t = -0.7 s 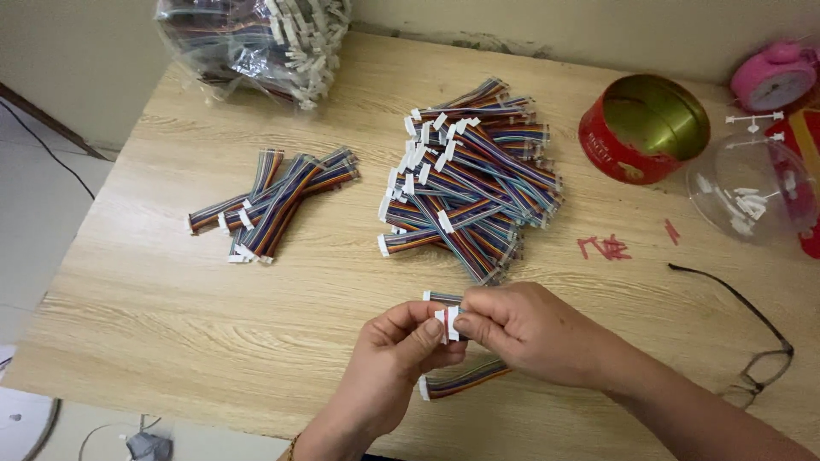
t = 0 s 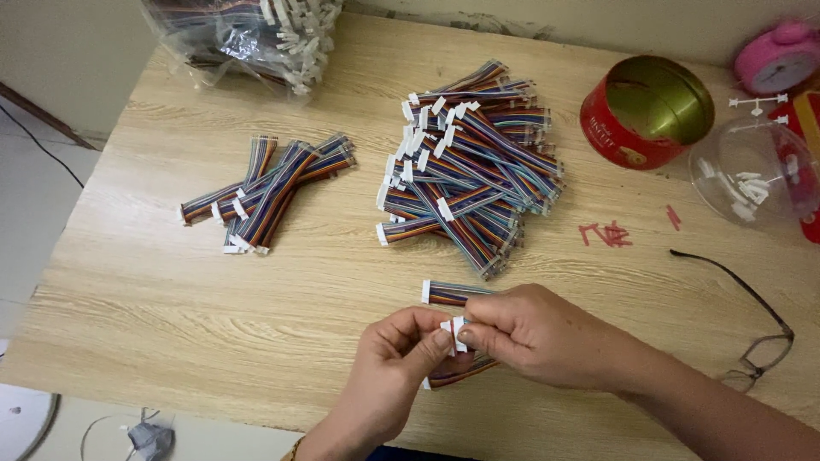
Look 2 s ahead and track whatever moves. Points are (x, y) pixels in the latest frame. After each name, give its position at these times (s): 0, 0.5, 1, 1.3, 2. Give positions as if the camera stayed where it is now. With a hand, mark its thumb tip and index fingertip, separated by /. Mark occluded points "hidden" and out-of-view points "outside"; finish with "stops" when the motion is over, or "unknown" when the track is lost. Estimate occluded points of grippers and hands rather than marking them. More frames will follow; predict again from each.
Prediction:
rainbow ribbon cable with white connector: (447, 336) (447, 339) (439, 323) (443, 321) (471, 350)
rainbow ribbon cable with white connector: (461, 333) (461, 335) (452, 322) (453, 325) (500, 323)
left hand: (444, 334)/(454, 329) (441, 333)/(458, 328) (436, 321)/(448, 314) (439, 321)/(450, 317) (420, 350)/(420, 347)
right hand: (465, 339)/(484, 341) (463, 338)/(484, 344) (456, 324)/(475, 329) (454, 329)/(472, 330) (498, 329)/(501, 337)

